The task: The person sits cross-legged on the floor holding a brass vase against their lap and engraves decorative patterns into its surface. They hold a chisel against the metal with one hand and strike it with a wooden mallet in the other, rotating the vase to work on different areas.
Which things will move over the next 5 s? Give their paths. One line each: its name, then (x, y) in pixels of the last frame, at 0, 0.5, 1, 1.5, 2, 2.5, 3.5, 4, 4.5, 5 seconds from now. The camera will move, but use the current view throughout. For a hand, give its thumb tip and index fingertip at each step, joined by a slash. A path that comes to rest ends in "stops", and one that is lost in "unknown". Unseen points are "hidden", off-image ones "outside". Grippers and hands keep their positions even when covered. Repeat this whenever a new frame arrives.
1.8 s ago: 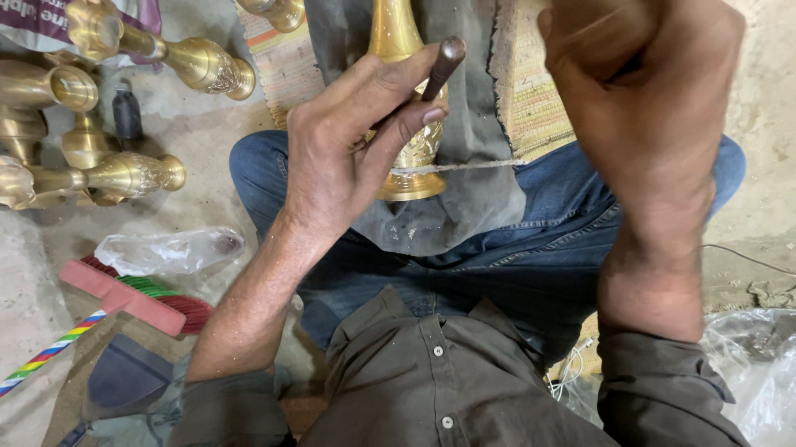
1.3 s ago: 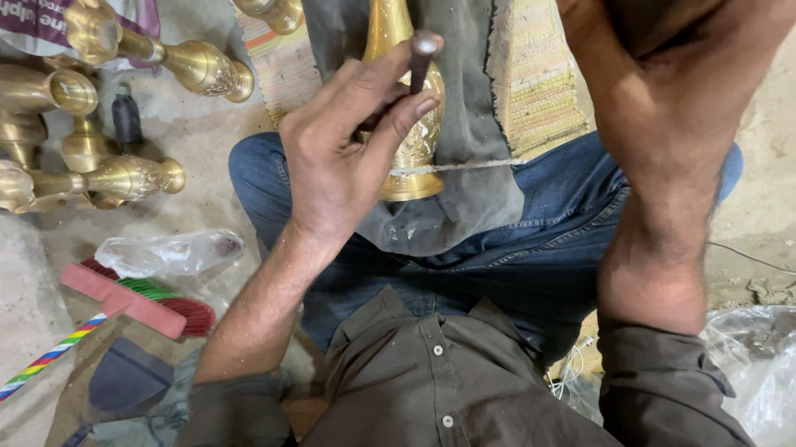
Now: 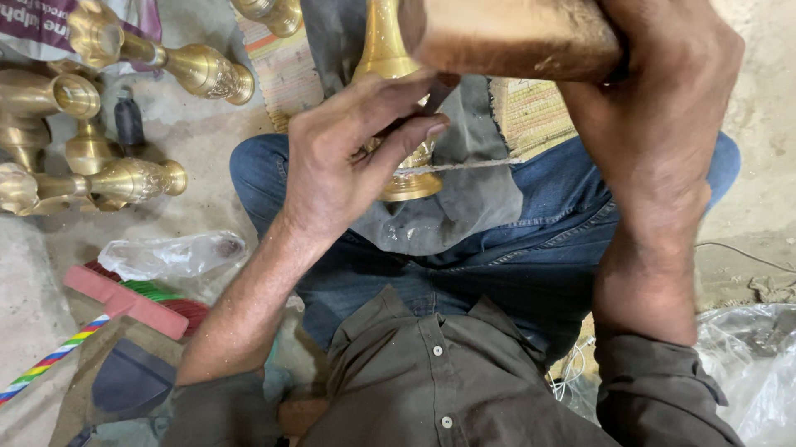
engraved brass vase: (398, 106) (398, 106) (398, 106) (398, 106) (398, 106) (398, 106) (398, 106) (399, 102) (392, 82) (392, 82)
metal chisel: (433, 99) (460, 96) (490, 106) (483, 108) (391, 93) (392, 108) (332, 73) (328, 27) (414, 123) (424, 121)
wooden mallet: (522, 35) (631, 44) (592, 75) (643, 81) (514, 42) (436, 45) (497, 52) (454, 53) (502, 55) (587, 70)
left hand: (439, 128)/(423, 83) (452, 133)/(440, 96) (470, 138)/(484, 86) (467, 137)/(478, 87) (413, 116)/(386, 85) (412, 121)/(386, 118) (367, 80)/(345, 71) (340, 34)/(326, 11) (431, 142)/(421, 112) (433, 142)/(421, 99)
right hand: (589, 58)/(602, 14) (583, 64)/(612, 41) (595, 84)/(597, 86) (591, 81)/(605, 90) (611, 45)/(613, 11) (622, 52)/(603, 13) (462, 91)/(475, 16) (416, 120)/(443, 10) (573, 64)/(565, 19) (625, 59)/(617, 37)

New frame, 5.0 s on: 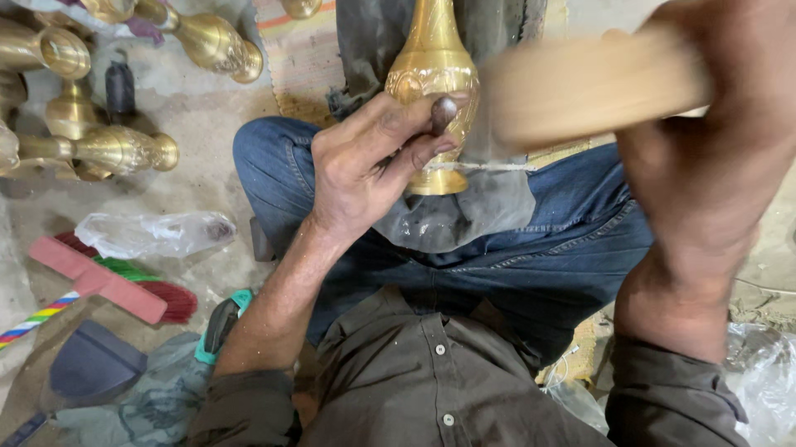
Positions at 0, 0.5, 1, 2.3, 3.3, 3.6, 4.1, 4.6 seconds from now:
wooden mallet: (603, 87) (528, 83) (517, 62) (423, 119) (400, 136) (408, 128) (424, 135) (403, 218)
left hand: (444, 141)/(440, 97) (446, 142)/(444, 105) (427, 132)/(406, 104) (414, 158)/(393, 144) (416, 162)/(390, 146) (414, 162)/(385, 151) (418, 167)/(391, 155) (417, 163)/(393, 148)
right hand: (640, 81)/(638, 58) (631, 83)/(632, 66) (604, 61)/(603, 25) (531, 79)/(516, 12) (531, 102)/(524, 51) (536, 108)/(534, 60) (540, 112)/(545, 72) (551, 117)/(563, 84)

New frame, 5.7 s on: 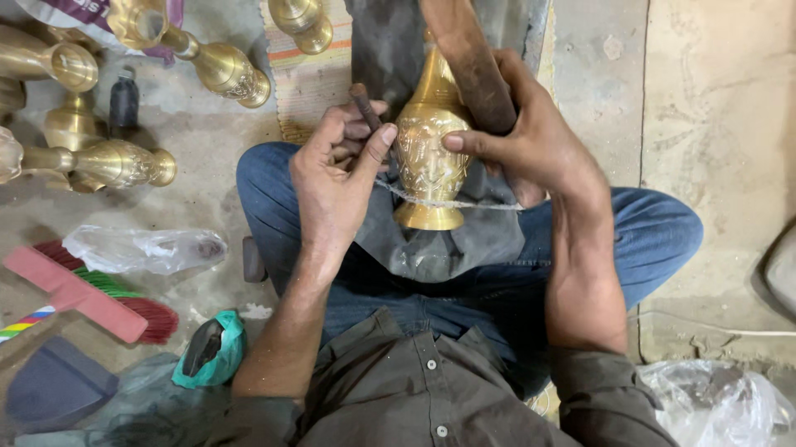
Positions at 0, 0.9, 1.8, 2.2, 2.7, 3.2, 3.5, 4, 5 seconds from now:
metal chisel: (372, 118) (470, 91) (480, 87) (481, 89) (482, 99) (482, 115) (483, 113) (475, 127) (470, 132)
wooden mallet: (479, 75) (662, 54) (642, 68) (585, 52) (653, 80) (571, 87) (686, 91) (569, 102) (687, 100)
left hand: (391, 133)/(382, 110) (469, 121)/(469, 71) (468, 125)/(480, 72) (468, 125)/(480, 70) (469, 137)/(483, 84) (472, 146)/(484, 94) (470, 147)/(488, 94) (463, 156)/(481, 108) (449, 161)/(472, 111)
right hand: (450, 149)/(470, 64) (635, 82)/(651, 52) (617, 101)/(627, 83) (620, 106)/(630, 92) (623, 113)/(634, 105) (625, 120)/(635, 118) (609, 122)/(620, 129) (601, 123)/(624, 147) (596, 136)/(626, 113)

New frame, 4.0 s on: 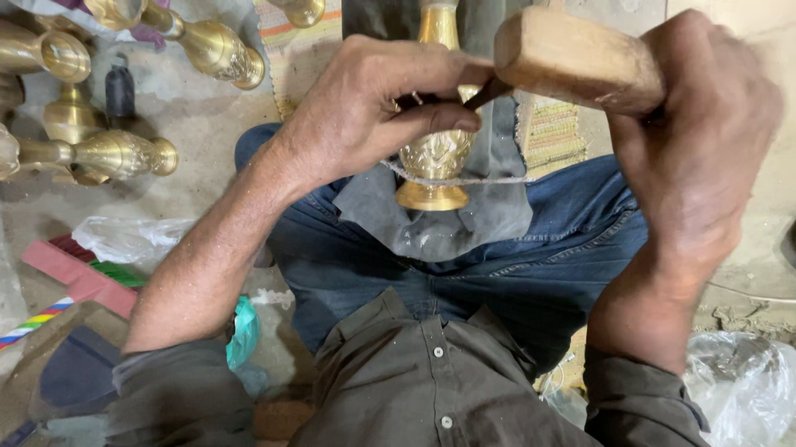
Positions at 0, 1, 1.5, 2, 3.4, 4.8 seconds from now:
metal chisel: (483, 96) (477, 102) (458, 117) (463, 118) (419, 64) (418, 88)
wooden mallet: (585, 62) (719, 52) (566, 81) (591, 82) hidden (401, 35)
left hand: (470, 128)/(488, 74) (456, 134)/(479, 79) (447, 138)/(468, 92) (448, 142)/(467, 96) (441, 85)/(413, 39) (442, 106)/(414, 83)
right hand: (620, 84)/(645, 109) (614, 98)/(649, 70) (630, 102)/(653, 84) (653, 92)/(662, 72) unknown

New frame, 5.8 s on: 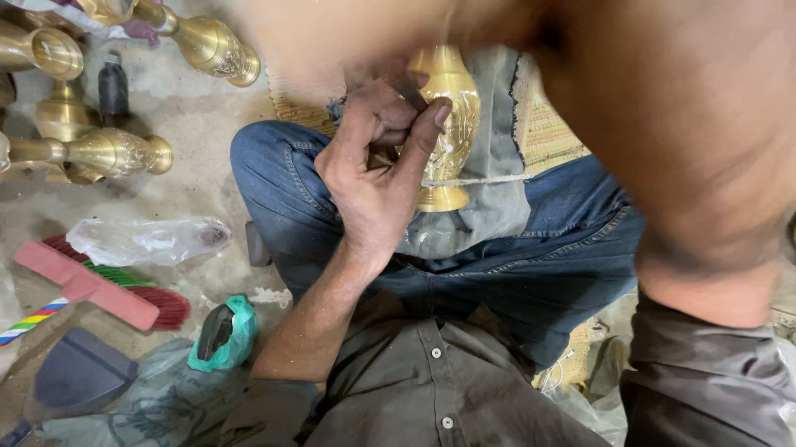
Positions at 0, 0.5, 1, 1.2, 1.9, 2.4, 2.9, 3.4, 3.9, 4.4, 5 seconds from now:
metal chisel: (412, 94) (417, 109) hidden hidden hidden hidden hidden hidden hidden (428, 146) (348, 197)
wooden mallet: (386, 27) (428, 54) (402, 59) (413, 66) (471, 64) (490, 104) (534, 160) (516, 133) (551, 137) (555, 179) (538, 41)
left hand: (438, 113)/(409, 88) (438, 115)/(409, 109) (430, 123)/(405, 118) (430, 128)/(405, 116) (440, 146)/(417, 130) (438, 152)/(421, 133) (452, 166)/(438, 145) (434, 166)/(427, 130) (440, 157)/(424, 120) (445, 159)/(424, 132) (397, 169)/(375, 156)
right hand: (591, 62)/(592, 46) (592, 62)/(593, 48) (594, 71)/(598, 59) (602, 70)/(600, 52) (602, 75)/(591, 37) (599, 75)/(592, 38) (613, 87)/(614, 63) (618, 92)/(623, 70) (622, 94)/(630, 75) (636, 117)/(634, 96) (491, 101)/(525, 42)

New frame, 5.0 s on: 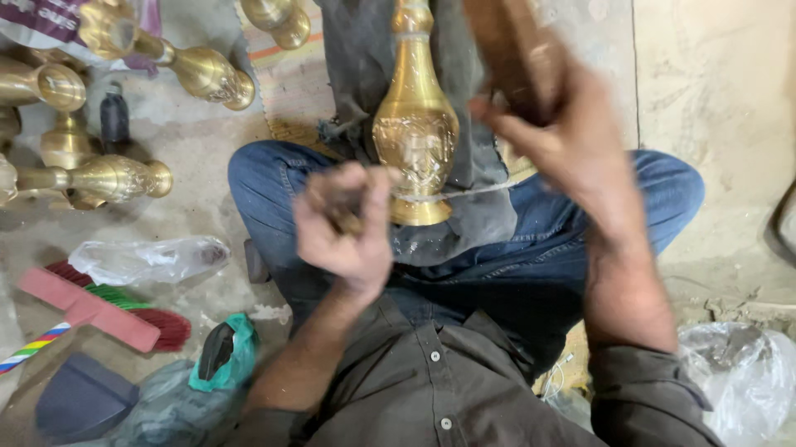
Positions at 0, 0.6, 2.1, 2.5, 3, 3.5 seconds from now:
engraved brass vase: (415, 124) (425, 79) (426, 101) (417, 110) stops
metal chisel: (342, 211) hidden (354, 69) (350, 76) (413, 91) (410, 94)
wooden mallet: (516, 56) (494, 48) outside (441, 35) (502, 1) (433, 38)
left hand: (388, 181)/(367, 170) (548, 196)/(563, 177) (388, 90)/(358, 55) (382, 88)/(356, 58) (428, 111)/(404, 87) (422, 111)/(400, 95)
right hand: (476, 113)/(505, 57) (472, 67)/(468, 29) (446, 54)/outside (428, 113)/(426, 7) (508, 61)/outside (545, 48)/outside

